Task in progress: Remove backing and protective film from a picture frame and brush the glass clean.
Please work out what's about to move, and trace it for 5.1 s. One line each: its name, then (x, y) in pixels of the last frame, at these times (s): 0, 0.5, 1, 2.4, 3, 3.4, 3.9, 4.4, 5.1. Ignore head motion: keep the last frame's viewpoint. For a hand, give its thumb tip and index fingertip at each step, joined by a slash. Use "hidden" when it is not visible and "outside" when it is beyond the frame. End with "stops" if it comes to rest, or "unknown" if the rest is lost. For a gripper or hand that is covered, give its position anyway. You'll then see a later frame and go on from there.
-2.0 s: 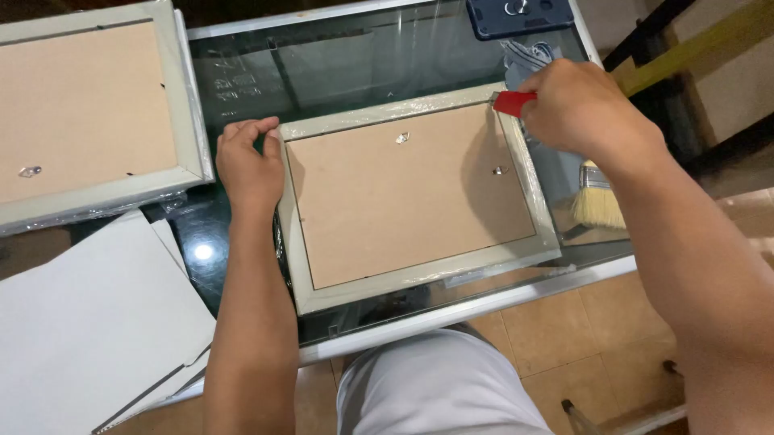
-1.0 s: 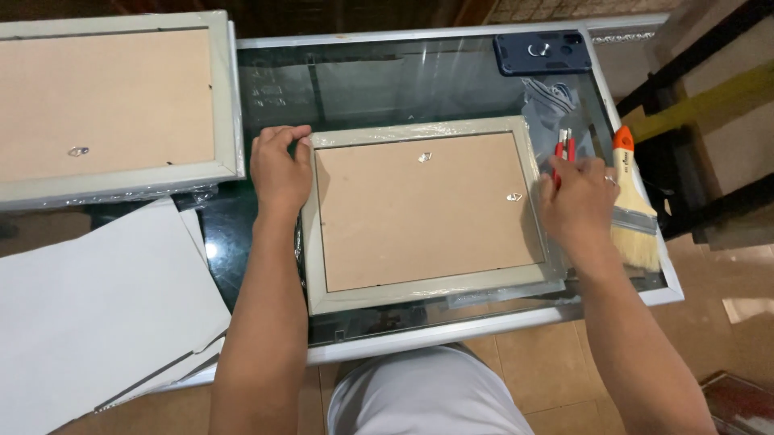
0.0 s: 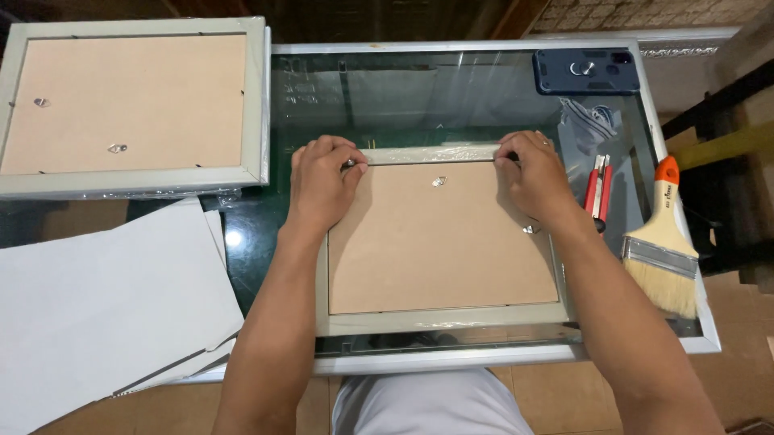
left hand: (361, 169)/(364, 166) (326, 198)/(328, 184) (330, 245)/(330, 231) (331, 247)/(328, 241) (347, 192)/(352, 184) (366, 174)/(364, 169) (366, 168)/(362, 170) (366, 165)/(363, 168) (356, 219)/(361, 220)
right hand: (499, 163)/(500, 159) (554, 198)/(557, 192) (548, 226)/(556, 225) (547, 229)/(554, 228) (527, 183)/(526, 176) (500, 168)/(500, 163) (500, 164)/(500, 165) (502, 163)/(503, 164) (525, 233)/(519, 228)

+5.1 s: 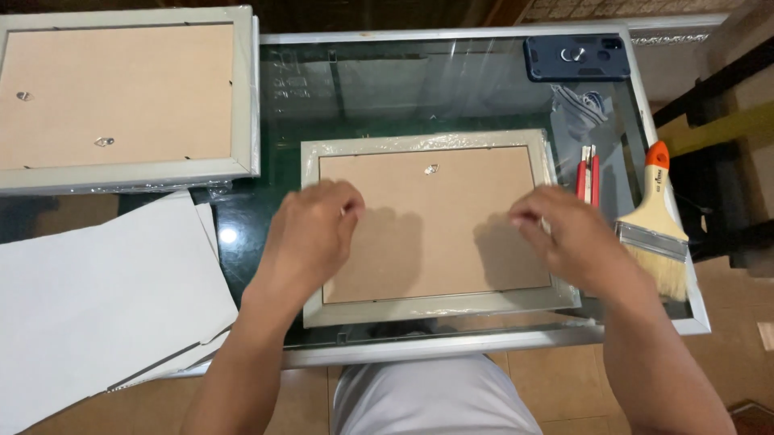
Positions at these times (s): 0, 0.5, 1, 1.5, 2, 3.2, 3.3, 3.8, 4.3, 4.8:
brown backing board with hangers: (433, 224) (433, 224) (433, 224) (433, 224) (426, 229) (460, 186) (466, 148) (435, 55) (426, 47) (412, 83)
left hand: (349, 213)/(354, 214) (375, 312)/(378, 310) (376, 310)/(379, 309) (349, 281)/(327, 246) (351, 276)/(323, 242) (328, 250)/(303, 210) (322, 216)/(317, 200) (313, 107)/(305, 91) (324, 118)/(308, 92) (334, 104)/(300, 68)
right hand: (519, 225)/(513, 220) (494, 316)/(494, 311) (495, 304)/(496, 301) (533, 234)/(533, 235) (526, 228)/(537, 230) (600, 189)/(610, 161) (618, 165)/(635, 133) (550, 64)/(560, 43) (518, 89)/(541, 35) (525, 77)/(564, 19)

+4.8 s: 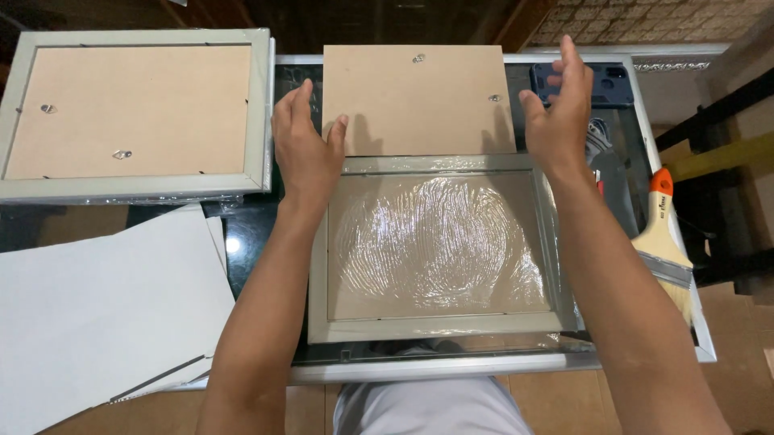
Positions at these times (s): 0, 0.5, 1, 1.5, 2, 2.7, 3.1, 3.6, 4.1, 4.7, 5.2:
clear plastic film: (435, 244) (435, 244) (431, 241) (436, 222) (419, 87) (420, 104) stops
left hand: (340, 119)/(307, 84) (329, 260)/(328, 249) (331, 307)/(333, 301) (329, 204)/(327, 199) (383, 136)/(350, 69) (361, 157)/(332, 120) (364, 161)/(333, 121) (360, 161)/(333, 139) (372, 185)/(328, 130) (377, 189)/(329, 128) (356, 166)/(326, 132)
right hand: (528, 95)/(567, 40) (536, 251)/(529, 235) (529, 300)/(525, 296) (571, 192)/(578, 192) (500, 144)/(528, 79) (488, 174)/(499, 138) (479, 178)/(492, 145) (483, 170)/(495, 141) (556, 163)/(537, 154) (565, 134)/(541, 143) (547, 217)/(553, 233)

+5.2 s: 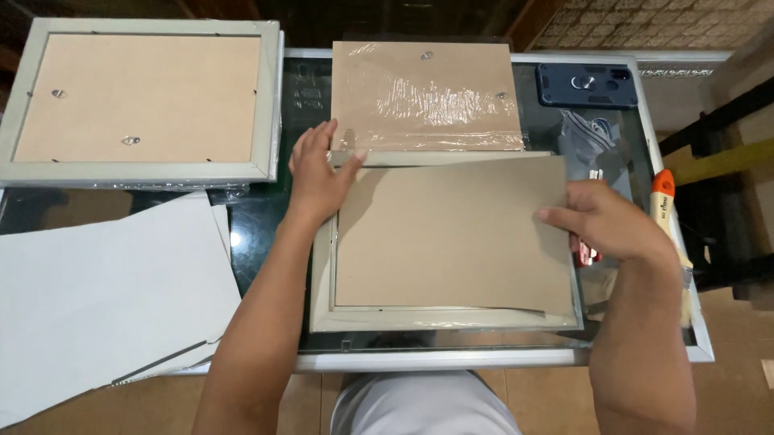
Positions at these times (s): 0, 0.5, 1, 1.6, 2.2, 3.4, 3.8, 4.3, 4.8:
tan paper sheet: (453, 234) (720, 381) (543, 416) hidden hidden hidden hidden hidden hidden
left hand: (363, 159)/(334, 125) (344, 155)/(341, 141) (340, 155)/(339, 143) (337, 148)/(335, 137) (342, 148)/(336, 136) (368, 172)/(368, 167) (338, 227)/(336, 217) (360, 277)/(359, 275) (366, 290)/(363, 269)
right hand: (553, 214)/(559, 230) outside (564, 425)/(558, 429) (492, 348)/(488, 347) (525, 413)/(501, 405) (501, 169)/(502, 165) (552, 224)/(555, 219) (534, 282)/(533, 271) (574, 280)/(583, 264)

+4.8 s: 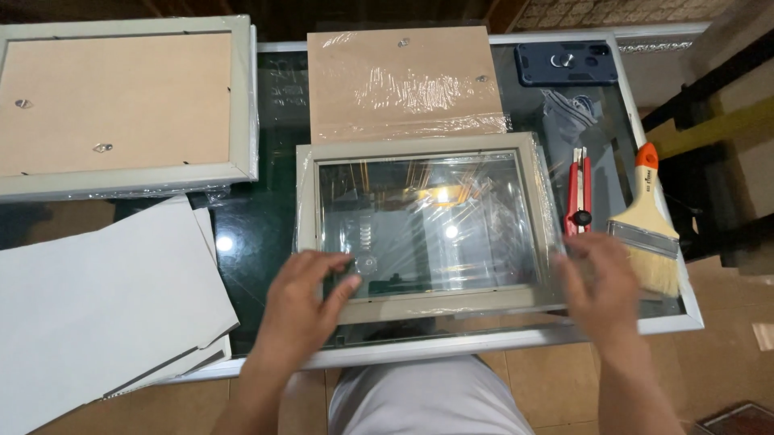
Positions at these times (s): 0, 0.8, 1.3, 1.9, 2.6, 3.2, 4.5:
beige picture frame with glass: (427, 226) (427, 227) (445, 233) (444, 233) (443, 233) (436, 229) (437, 230)
wide paintbrush with orange tip: (645, 224) (664, 199) (405, 161) (421, 168) (569, 157) (396, 233) (372, 265)
left hand: (352, 281)/(349, 260) (297, 177)/(303, 149) (313, 177)/(322, 149) (322, 176)/(325, 147) (327, 176)/(319, 148) (319, 169)/(317, 146) (321, 167)/(314, 146)
right hand: (559, 259)/(567, 243) (682, 193)/(697, 160) (390, 155)/(393, 127) (411, 167)/(411, 141) (561, 159)/(559, 144) (382, 236)/(379, 200) (366, 266)/(357, 239)

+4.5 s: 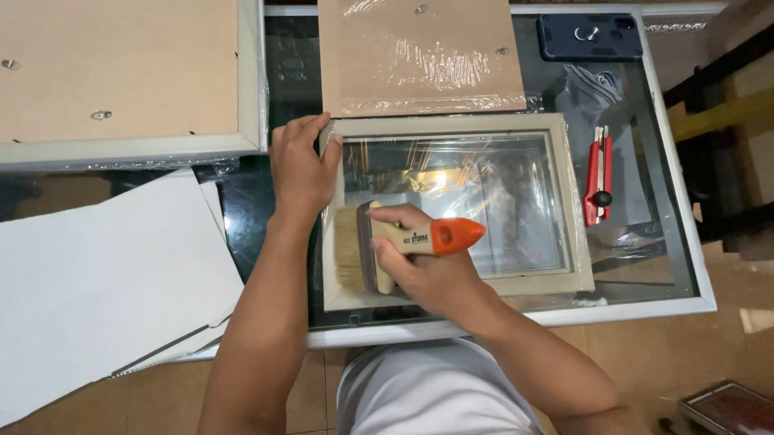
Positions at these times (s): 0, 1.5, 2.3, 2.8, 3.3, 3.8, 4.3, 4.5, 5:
wide paintbrush with orange tip: (397, 243) (409, 207) (625, 181) (408, 177) (382, 246) (452, 204) (438, 165) stops
left hand: (335, 139)/(327, 117) (333, 137)/(330, 117) (336, 142)/(328, 118) (324, 141)/(329, 117) (330, 135)/(328, 118) (338, 139)/(327, 117) (338, 140)/(325, 111) (345, 133)/(333, 99) (350, 135)/(348, 108)
right hand: (387, 244)/(378, 216) (393, 203)/(388, 172) (623, 186)/(623, 153) (408, 193)/(400, 168) (389, 261)/(372, 237) (441, 215)/(429, 199) (439, 180)/(436, 157) stops

